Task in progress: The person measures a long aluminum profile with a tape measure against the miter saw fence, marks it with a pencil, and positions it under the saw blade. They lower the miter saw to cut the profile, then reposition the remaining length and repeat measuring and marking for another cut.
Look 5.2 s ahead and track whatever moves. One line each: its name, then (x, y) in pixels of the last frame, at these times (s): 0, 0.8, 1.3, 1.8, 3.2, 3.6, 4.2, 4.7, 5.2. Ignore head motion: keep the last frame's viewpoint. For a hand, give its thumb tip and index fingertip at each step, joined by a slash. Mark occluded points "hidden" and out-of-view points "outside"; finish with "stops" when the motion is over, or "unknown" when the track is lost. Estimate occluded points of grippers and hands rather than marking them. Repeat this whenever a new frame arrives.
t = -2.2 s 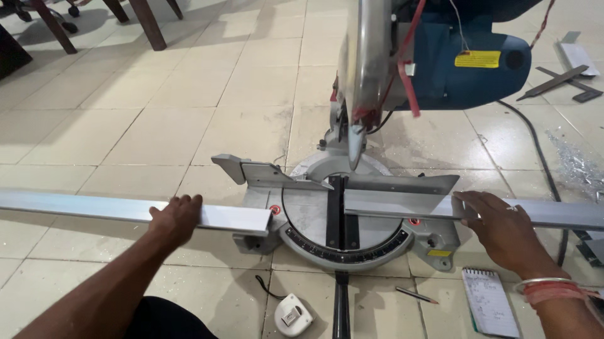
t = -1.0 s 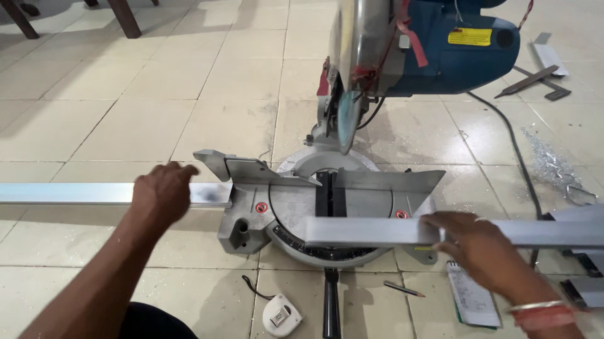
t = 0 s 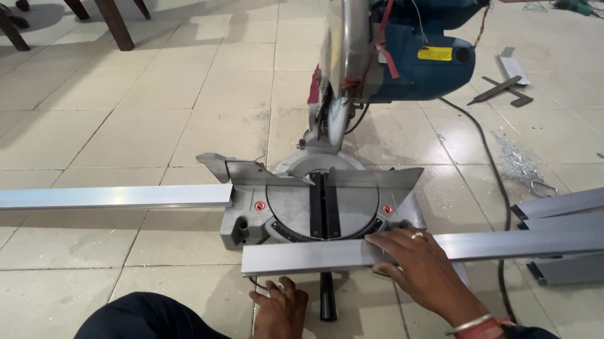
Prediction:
long aluminum profile: (423, 250) (405, 239) (419, 237) stops
white and blue tape measure: (280, 306) (322, 241) (337, 237) (298, 213) (258, 229) (246, 230) (289, 239) (230, 240) (292, 243)
left hand: (296, 317)/(293, 290) (337, 219)/(337, 233) (351, 251)/(331, 235) (311, 225)/(309, 207) (276, 221)/(266, 228) (264, 226)/(250, 230) (306, 237)/(291, 244) (250, 237)/(233, 245) (306, 240)/(289, 248)
right hand: (376, 269)/(368, 234) (370, 266)/(363, 228) (359, 235)/(353, 231) (437, 215)/(434, 211) (514, 202)/(506, 212) (542, 211)/(528, 213) (423, 215)/(421, 223) (582, 226)/(577, 235) (448, 224)/(441, 232)

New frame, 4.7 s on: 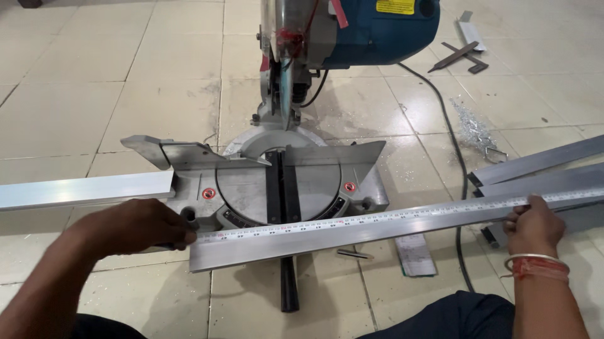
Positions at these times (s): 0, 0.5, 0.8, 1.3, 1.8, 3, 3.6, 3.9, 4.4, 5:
white and blue tape measure: (170, 240) (244, 238) (247, 242) (165, 263) (168, 256) (228, 254) (241, 259) (247, 256) (242, 253) (237, 251)
left hand: (194, 235)/(175, 246) (260, 233)/(241, 244) (268, 234)/(255, 246) (189, 254)/(165, 264) (190, 253)/(187, 259) (248, 245)/(232, 257) (263, 248)/(249, 259) (269, 246)/(251, 258) (265, 246)/(248, 258) (256, 248)/(242, 255)
right hand: (532, 193)/(528, 202) (411, 201)/(404, 210) (428, 195)/(423, 200) (541, 191)/(527, 193) (528, 191)/(525, 197) (529, 194)/(529, 194) (536, 196)/(536, 195) (537, 197)/(539, 197) (533, 196)/(533, 196) (526, 197)/(525, 198)

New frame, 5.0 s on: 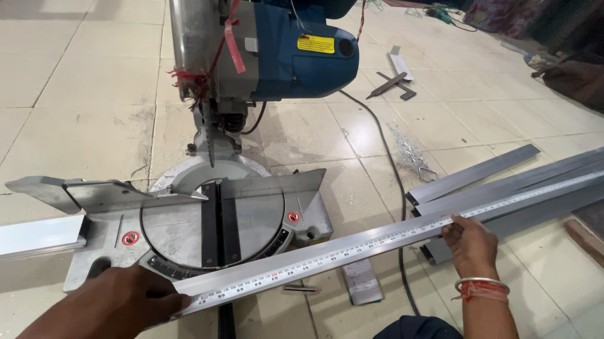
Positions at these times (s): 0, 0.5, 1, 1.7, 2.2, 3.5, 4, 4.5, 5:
long aluminum profile: (389, 240) (389, 240) (389, 240) (303, 264) (320, 253) (310, 254) (312, 254) (316, 252) (307, 230)
white and blue tape measure: (159, 312) (152, 300) (153, 304) (150, 305) (139, 297) (146, 293) (147, 293) (142, 293) (129, 277)
left hand: (182, 306)/(166, 315) (181, 296)/(169, 302) (181, 295)/(168, 296) (180, 292)/(167, 293) (159, 288)/(157, 287) (156, 283)/(169, 282) (156, 283)/(169, 281) (155, 279)/(165, 279) (143, 263)/(153, 264)
right hand: (456, 215)/(456, 217) (449, 221)/(447, 221) (353, 233)/(361, 204) (264, 298)/(261, 254) (324, 272)/(317, 235) (323, 276)/(322, 239) (325, 277)/(323, 240) (325, 272)/(321, 236) (303, 248)/(306, 215)

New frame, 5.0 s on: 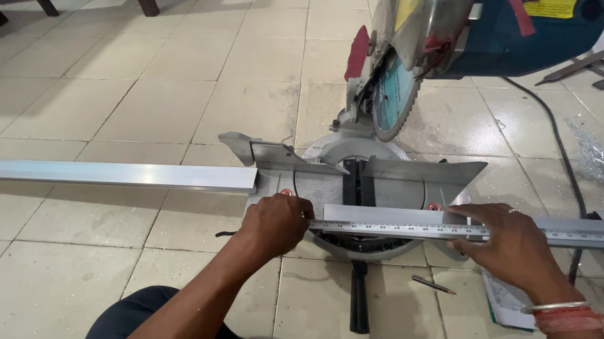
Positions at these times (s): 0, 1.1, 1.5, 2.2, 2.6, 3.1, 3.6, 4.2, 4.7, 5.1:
long aluminum profile: (462, 225) (471, 226) (473, 228) (576, 232) (563, 231) (488, 227) stops
white and blue tape measure: (291, 226) (292, 217) stops
dark pencil: (433, 284) (433, 284) (433, 284) (433, 284) (433, 284) (433, 284) (433, 284) (434, 284) (456, 249) (470, 230)
left hand: (303, 218)/(308, 221) (300, 209)/(311, 210) stops
right hand: (447, 244)/(456, 209) (448, 244)/(456, 210) (448, 245)/(451, 208) (455, 245)/(457, 209) (456, 247)/(456, 210) (449, 244)/(452, 205) (412, 255)/(415, 215) (445, 301)/(447, 279) (439, 259)/(447, 260) (453, 222)/(441, 224)

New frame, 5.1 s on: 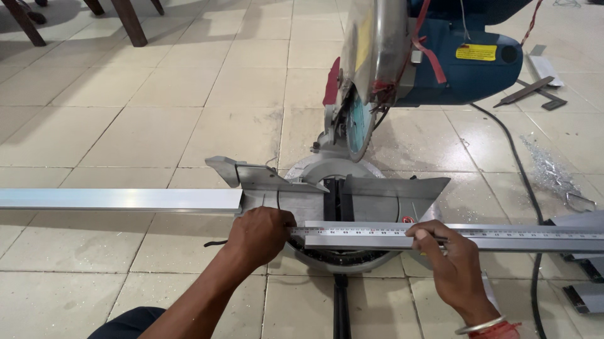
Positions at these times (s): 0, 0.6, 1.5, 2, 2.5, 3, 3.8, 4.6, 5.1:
long aluminum profile: (455, 237) (449, 237) (453, 237) (453, 237) (453, 237) (453, 237) (453, 237) (433, 234) (450, 234)
white and blue tape measure: (276, 232) (281, 232) (324, 264) (326, 267) (318, 265) (315, 269) (318, 292) hidden hidden
dark pencil: (436, 239) (431, 231) (574, 262) (533, 267) (474, 269) (438, 271) (437, 251) (402, 234) (401, 238)
left hand: (283, 229)/(290, 228) (293, 228)/(293, 228) (344, 262)/(340, 263) (346, 263)/(340, 265) (333, 263)/(328, 263) (327, 268)/(325, 268) (335, 284)/(332, 293) (324, 249)/(314, 218) (326, 251)/(311, 219)
right hand: (419, 232)/(410, 235) (407, 237)/(415, 219) (509, 272)/(539, 269) (494, 273)/(521, 278) (447, 281)/(469, 285) (414, 283)/(426, 277) (414, 248)/(406, 246) (391, 234)/(391, 228) (389, 239)/(388, 230)

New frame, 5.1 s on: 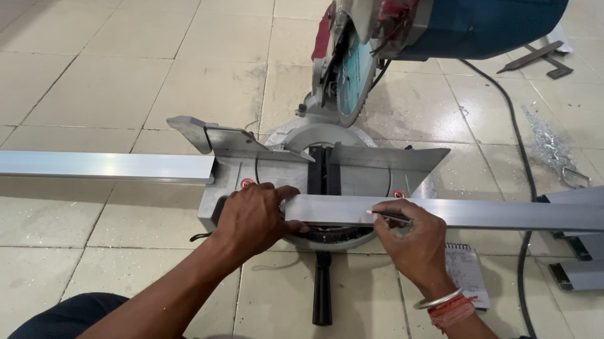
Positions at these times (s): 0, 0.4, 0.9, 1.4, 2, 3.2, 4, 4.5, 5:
dark pencil: (390, 217) (387, 216) (385, 216) (387, 217) (389, 215) (399, 211) (394, 213) (394, 213) (401, 211)
right hand: (377, 218)/(376, 208) (374, 217)/(374, 210) (374, 218)/(373, 210) (375, 218)/(375, 210) (377, 216)/(378, 207) (388, 214)/(386, 203) (382, 212)/(381, 204) (384, 214)/(382, 205) (388, 211)/(387, 203)

